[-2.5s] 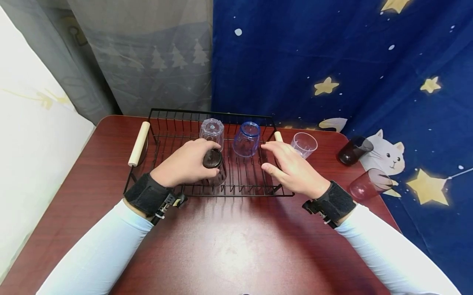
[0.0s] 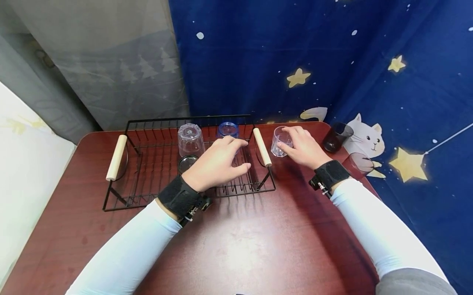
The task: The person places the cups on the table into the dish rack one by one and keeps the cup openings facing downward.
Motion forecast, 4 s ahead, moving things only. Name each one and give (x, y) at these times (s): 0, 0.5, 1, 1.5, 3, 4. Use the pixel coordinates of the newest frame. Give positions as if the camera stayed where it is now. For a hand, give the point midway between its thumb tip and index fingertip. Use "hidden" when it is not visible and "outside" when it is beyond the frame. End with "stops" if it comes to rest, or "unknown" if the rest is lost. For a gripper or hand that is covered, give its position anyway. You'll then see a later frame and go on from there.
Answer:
clear faceted cup: (282, 142) (282, 142) (279, 141) (279, 142) (279, 127) (250, 144)
left hand: (252, 155) (253, 157) (248, 156) (243, 155) (238, 153) (241, 155)
right hand: (284, 137) (283, 132) (281, 132) (282, 135) (283, 122) (256, 139)

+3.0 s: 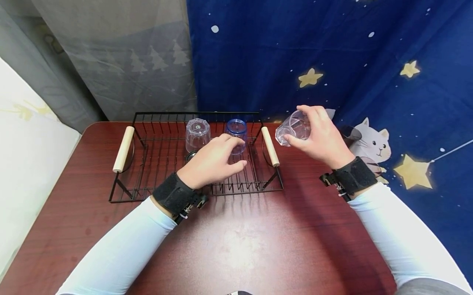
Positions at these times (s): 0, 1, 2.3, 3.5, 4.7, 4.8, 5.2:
clear faceted cup: (293, 129) (265, 146) (253, 152) (246, 160) (242, 168) stops
left hand: (248, 153) (251, 155) (249, 151) (256, 152) (253, 163) stops
right hand: (296, 123) (269, 140) (269, 151) (264, 151) (272, 151) stops

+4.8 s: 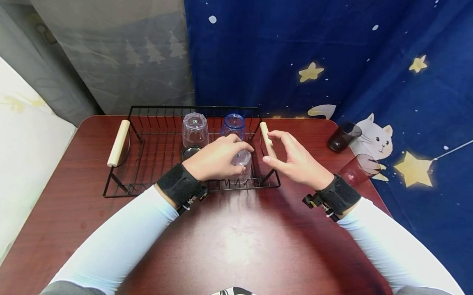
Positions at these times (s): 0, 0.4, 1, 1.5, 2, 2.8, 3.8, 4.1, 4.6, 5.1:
left hand: (251, 160) (253, 161) (254, 160) (256, 155) (249, 150) (254, 148) (262, 149) (271, 153) (274, 155) (266, 152)
right hand: (270, 147) (269, 147) (270, 149) (269, 148) (256, 147) (284, 141) (336, 147) (344, 150) (353, 153) (351, 162)

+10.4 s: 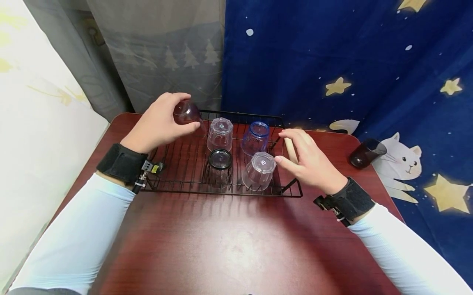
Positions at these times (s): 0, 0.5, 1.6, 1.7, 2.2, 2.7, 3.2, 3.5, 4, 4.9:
translucent pink tumbler: (188, 117) (183, 125) (185, 128) (185, 128) (180, 130) stops
left hand: (197, 110) (191, 117) (191, 118) (191, 117) (197, 116) (218, 117) (252, 133) (262, 141) (277, 155) (278, 166)
right hand: (282, 146) (289, 149) (290, 152) (290, 152) (290, 151) (293, 150) (316, 139) (334, 138) (356, 135) (370, 136)

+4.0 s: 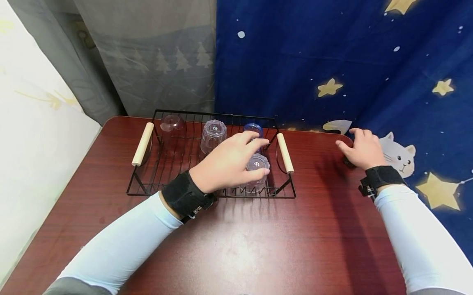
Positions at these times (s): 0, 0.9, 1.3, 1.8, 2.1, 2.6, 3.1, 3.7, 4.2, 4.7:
tall dark tumbler: (350, 160) (350, 160) (350, 160) (350, 160) (350, 160) (337, 147) (337, 150) (315, 132) hidden (312, 134)
left hand: (271, 155) (272, 166) (269, 166) (269, 167) (271, 170) (265, 164) (260, 161) (261, 161) (260, 158) (257, 157)
right hand: (348, 135) (362, 136) (361, 136) (357, 137) (358, 138) (359, 142) (359, 143) (347, 138) (338, 135) (329, 133)

